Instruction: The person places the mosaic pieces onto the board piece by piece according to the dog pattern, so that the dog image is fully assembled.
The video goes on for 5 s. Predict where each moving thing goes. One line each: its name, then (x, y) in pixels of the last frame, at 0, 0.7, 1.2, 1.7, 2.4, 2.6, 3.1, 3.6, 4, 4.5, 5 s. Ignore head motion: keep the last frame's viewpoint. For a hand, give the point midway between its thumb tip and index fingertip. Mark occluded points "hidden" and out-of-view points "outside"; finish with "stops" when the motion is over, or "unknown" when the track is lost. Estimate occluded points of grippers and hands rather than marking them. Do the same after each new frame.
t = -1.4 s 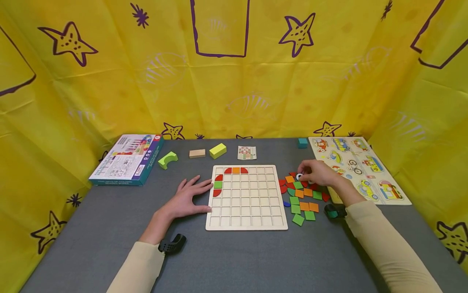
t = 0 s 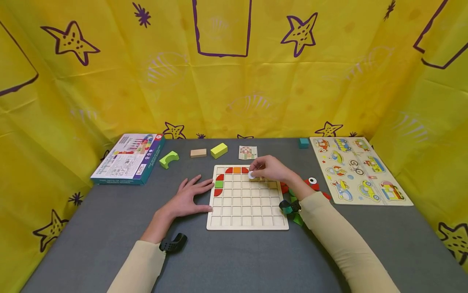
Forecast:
white round eye piece: (251, 175) (230, 176) stops
white round eye piece: (312, 181) (312, 181) (312, 181) (312, 181) (312, 181) (312, 181) (312, 180) (312, 180) (312, 179) (290, 176) (259, 174)
right hand: (248, 175) (227, 175) (225, 176) (224, 177) (253, 172) (266, 171) (298, 175) (308, 179) (310, 181) (287, 177) (257, 175)

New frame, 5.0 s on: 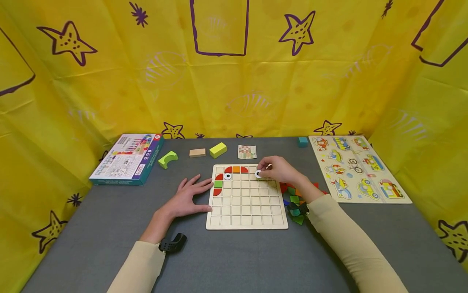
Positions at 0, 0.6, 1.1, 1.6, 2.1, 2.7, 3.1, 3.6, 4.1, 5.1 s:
white round eye piece: (258, 173) (245, 175) stops
right hand: (256, 174) (243, 176) (242, 176) (266, 169) (275, 169) (246, 175) (240, 177) (241, 178) (265, 169) (290, 174)

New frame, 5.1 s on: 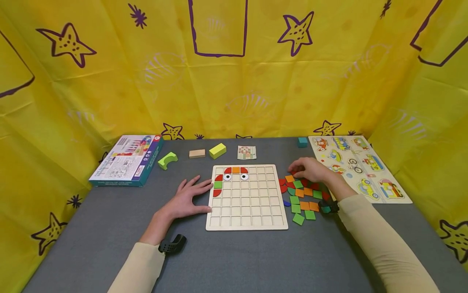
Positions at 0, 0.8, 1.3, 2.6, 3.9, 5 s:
red triangle piece: (292, 173) (278, 168) (254, 170) (236, 176) stops
right hand: (290, 174) (275, 167) (252, 169) (232, 178) (250, 171) (281, 181)

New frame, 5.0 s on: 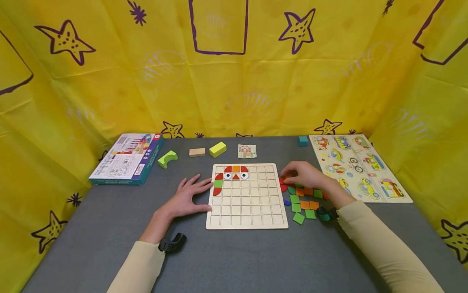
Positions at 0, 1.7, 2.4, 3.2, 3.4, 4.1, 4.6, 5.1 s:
red quarter-circle piece: (282, 180) (266, 175) (252, 178) (244, 183) stops
right hand: (281, 180) (261, 177) (247, 179) (239, 184) (240, 184) (240, 185) (258, 177) (288, 176)

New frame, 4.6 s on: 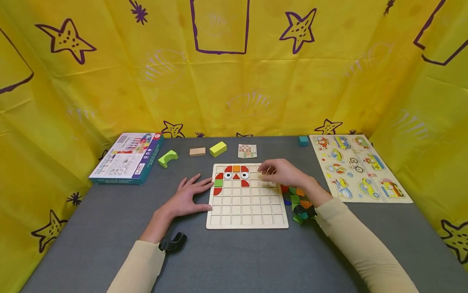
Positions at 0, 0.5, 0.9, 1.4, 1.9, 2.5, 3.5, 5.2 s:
red quarter-circle piece: (305, 180) (305, 181) (304, 181) (305, 180) (301, 176) (271, 181) (247, 190) (245, 191)
right hand: (258, 177) (288, 176) (301, 180) (303, 183) (297, 177) (269, 181) (243, 190) (251, 181)

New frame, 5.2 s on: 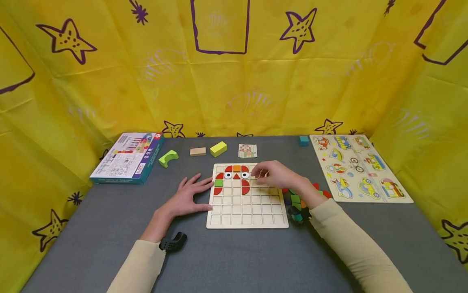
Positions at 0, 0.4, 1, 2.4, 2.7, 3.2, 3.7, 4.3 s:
red quarter-circle piece: hidden hidden (290, 182) (279, 178) (265, 177) (244, 177) (230, 181) (227, 183)
right hand: (251, 181) (275, 178) (288, 184) (275, 179) (261, 178) (242, 178) (225, 180) (223, 184)

